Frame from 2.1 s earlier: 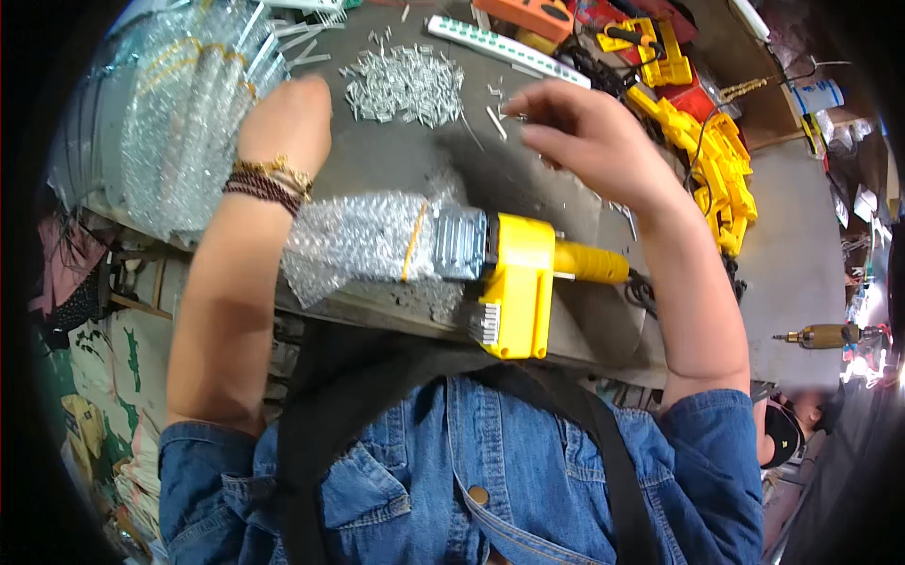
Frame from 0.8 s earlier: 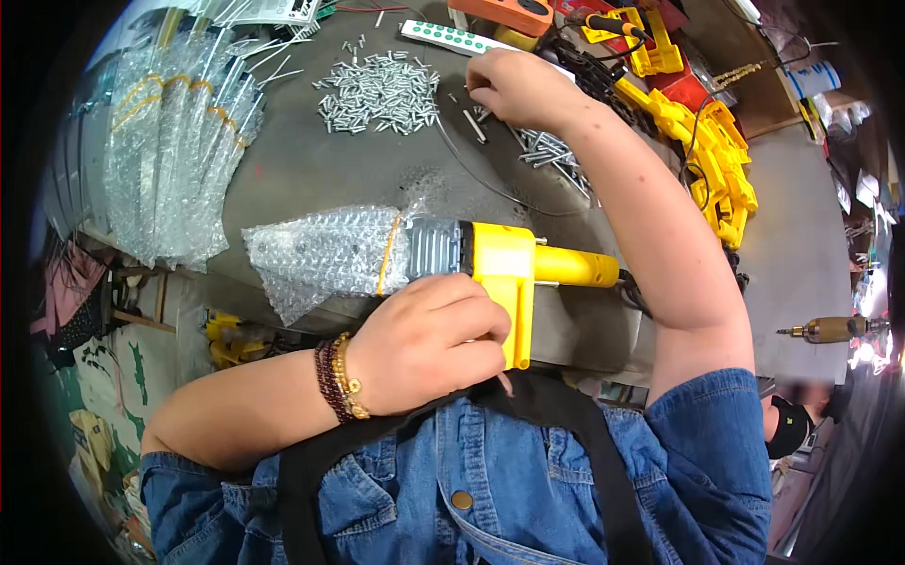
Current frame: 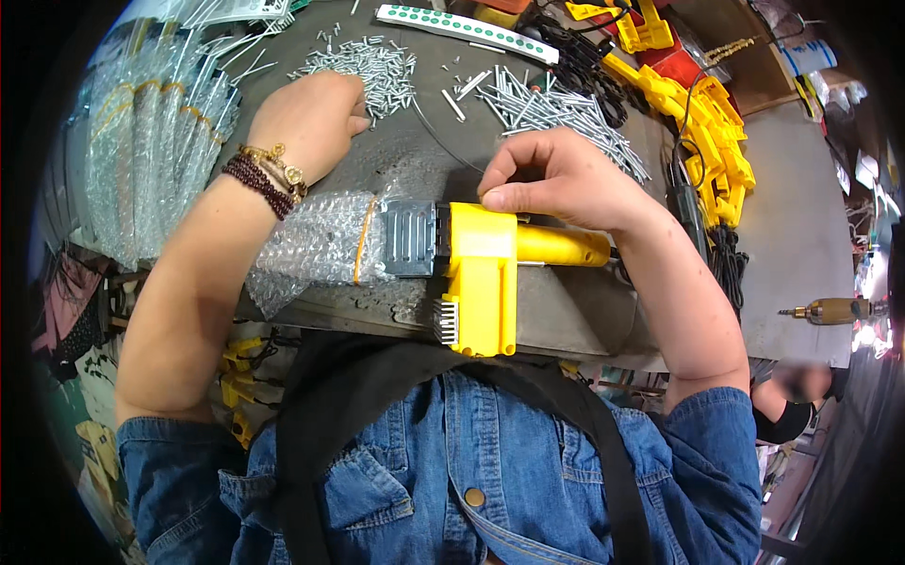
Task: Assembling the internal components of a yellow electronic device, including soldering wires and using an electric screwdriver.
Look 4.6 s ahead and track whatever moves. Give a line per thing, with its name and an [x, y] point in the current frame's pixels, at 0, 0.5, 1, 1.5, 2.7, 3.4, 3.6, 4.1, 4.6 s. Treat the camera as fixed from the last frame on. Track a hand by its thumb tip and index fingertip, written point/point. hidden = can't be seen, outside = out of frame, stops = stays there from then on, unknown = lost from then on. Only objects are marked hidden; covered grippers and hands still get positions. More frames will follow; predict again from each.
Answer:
yellow electric device with bubble-wrapped blade and cord: [458, 243] [458, 243] [458, 243] [465, 315] [455, 300] [462, 331] [459, 333] [472, 337] [513, 284]
dark green electric screwdriver: [687, 212] [687, 212] [687, 212] [687, 212] [740, 283] [746, 251] [746, 237] [731, 208] [749, 343]
left hand: [354, 119]/[342, 112] [375, 123]/[368, 109] [349, 102]/[353, 90] [588, 226]/[575, 212] [569, 242]/[568, 224] [535, 270]/[554, 229] [534, 272]/[551, 234] [537, 269]/[552, 231] [556, 224]/[552, 199]
right hand: [490, 205]/[490, 199] [444, 96]/[448, 88] [473, 102]/[471, 87] [589, 264]/[590, 247] [719, 306]/[740, 243] [712, 269]/[713, 187] [737, 282]/[709, 180] [737, 246]/[703, 166] [775, 450]/[790, 388]

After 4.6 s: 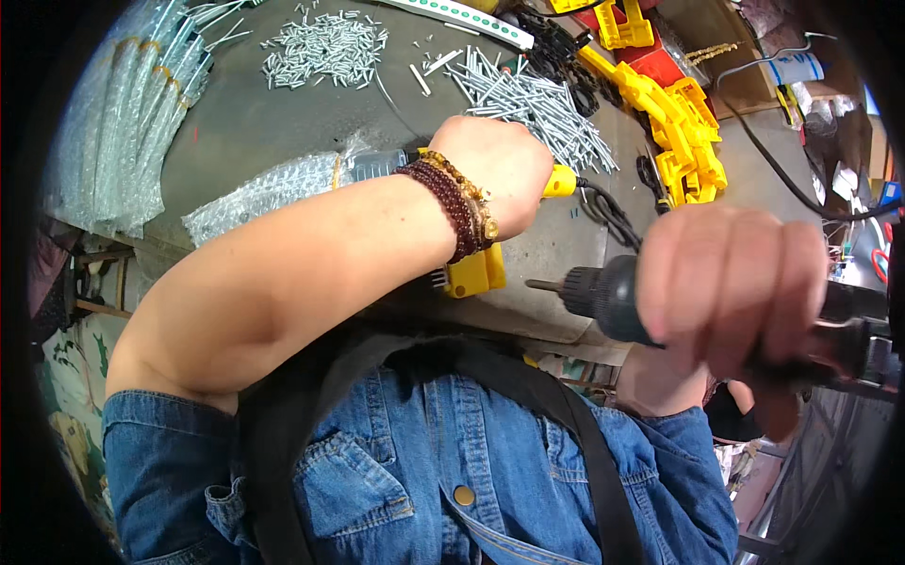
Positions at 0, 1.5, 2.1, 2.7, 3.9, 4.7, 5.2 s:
yellow electric device with bubble-wrapped blade and cord: [474, 266] [489, 300] [464, 256] [465, 245] [423, 244] [436, 250] [435, 248]
dark green electric screwdriver: [735, 314] [797, 313] [676, 120] [685, 211] [619, 279] stops
left hand: [521, 204]/[519, 179] [506, 223]/[493, 182] [453, 225]/[453, 196] [391, 276]/[427, 196] [373, 270]/[427, 189] [388, 272]/[439, 194] [388, 272]/[437, 191]
right hand: [761, 442]/[781, 370] [798, 450]/[837, 362] [664, 231]/[584, 96] [755, 234]/[723, 170] [682, 286]/[669, 260] [681, 297]/[671, 265] [696, 294]/[686, 253]

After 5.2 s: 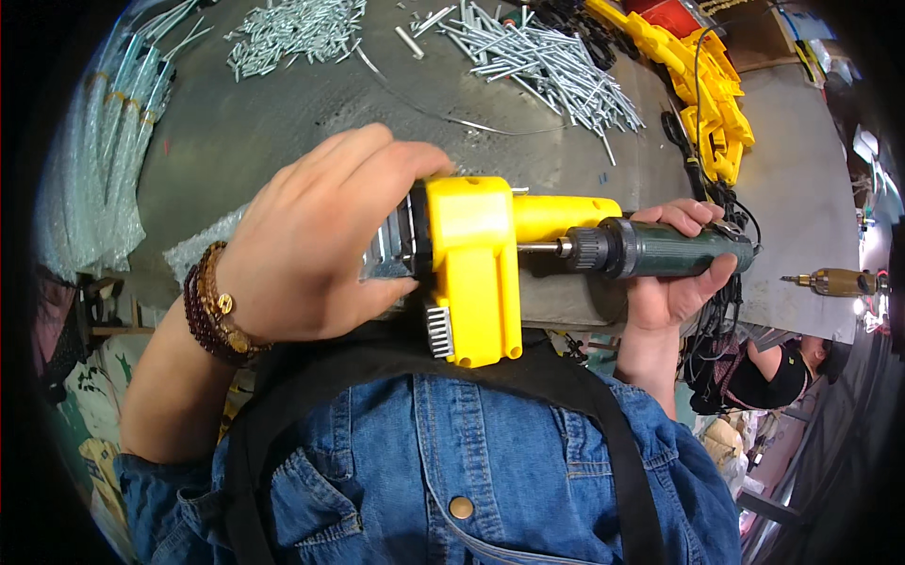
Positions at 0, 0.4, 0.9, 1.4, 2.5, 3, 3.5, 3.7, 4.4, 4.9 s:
dark green electric screwdriver: [658, 250] [675, 217] [675, 206] [671, 208] [672, 217] [663, 204] [662, 201] stops
left hand: [391, 273]/[436, 173] [391, 283]/[430, 180] [404, 287]/[426, 169] [414, 292]/[423, 173] [409, 301]/[417, 170] [416, 295]/[431, 170] stops
right hand: [738, 270]/[725, 223] [745, 229]/[726, 202] [741, 213]/[723, 189] [744, 217]/[726, 191] [746, 224]/[726, 196] [737, 204]/[714, 179] [733, 199]/[709, 174] [732, 198]/[709, 174] [735, 203]/[710, 170] [731, 195]/[707, 169]

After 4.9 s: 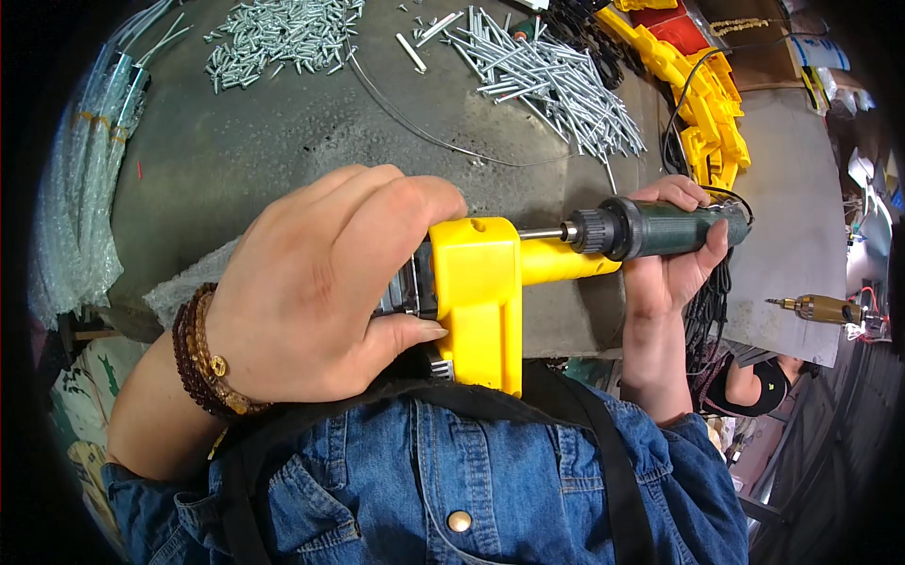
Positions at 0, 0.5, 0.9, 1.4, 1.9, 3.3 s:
yellow electric device with bubble-wrapped blade and cord: [455, 268] [453, 272] [432, 271] [296, 176] [215, 67] [266, 60]
dark green electric screwdriver: [659, 229] [667, 226] [761, 260] [739, 241] stops
left hand: [419, 337]/[438, 214] [417, 326]/[441, 204] [349, 354]/[359, 226] [193, 330]/[191, 190] [154, 184]/[149, 127] [292, 180]/[275, 48]
right hand: [733, 236]/[710, 205] [737, 235]/[716, 188] [796, 231]/[773, 211] [647, 215]/[643, 176] outside outside

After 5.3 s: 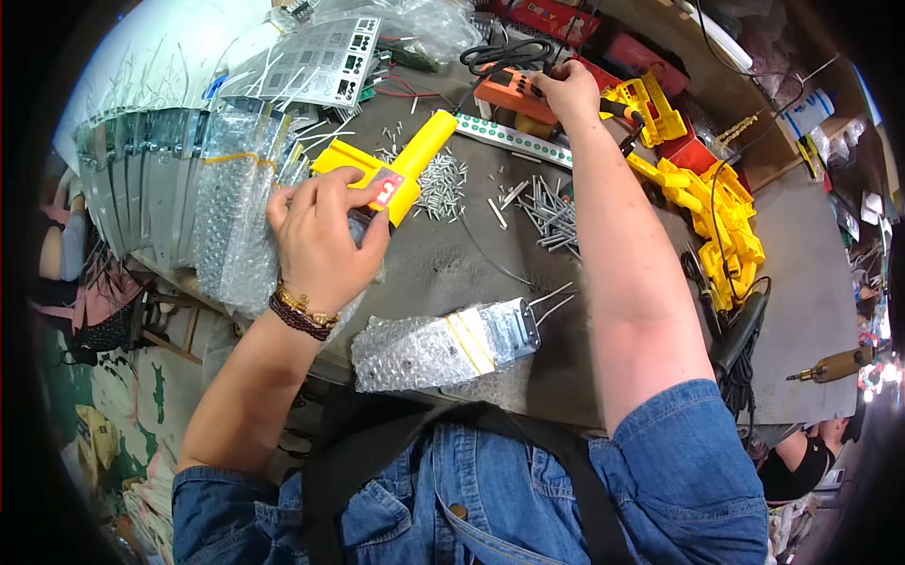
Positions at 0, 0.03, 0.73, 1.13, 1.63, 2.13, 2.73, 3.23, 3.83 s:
yellow electric device with bubble-wrapped blade and cord: [371, 191] [369, 191] [261, 463] [239, 487] hidden hidden hidden hidden hidden
bubble-wrapped metal blade with white wires: [445, 347] [445, 347] [445, 347] [445, 347] [457, 341] [455, 364] [426, 337] [434, 338] [441, 331]
black plastic ring: hidden hidden hidden hidden hidden hidden [624, 308] [550, 373] [565, 357]
left hand: [374, 221]/[360, 177] [374, 223]/[360, 177] [331, 490]/[278, 381] [198, 436]/[207, 447] [307, 436]/[303, 430] [493, 389]/[528, 330] [539, 382]/[551, 355] [539, 389]/[566, 337] [550, 375]/[570, 324]
right hand: [529, 77]/[552, 78] [528, 77]/[551, 77] [410, 309]/[376, 279] [528, 360]/[521, 275] [568, 332]/[561, 316] [628, 250]/[624, 244] [637, 320]/[628, 307] [575, 388]/[557, 374] [716, 213]/[715, 201]

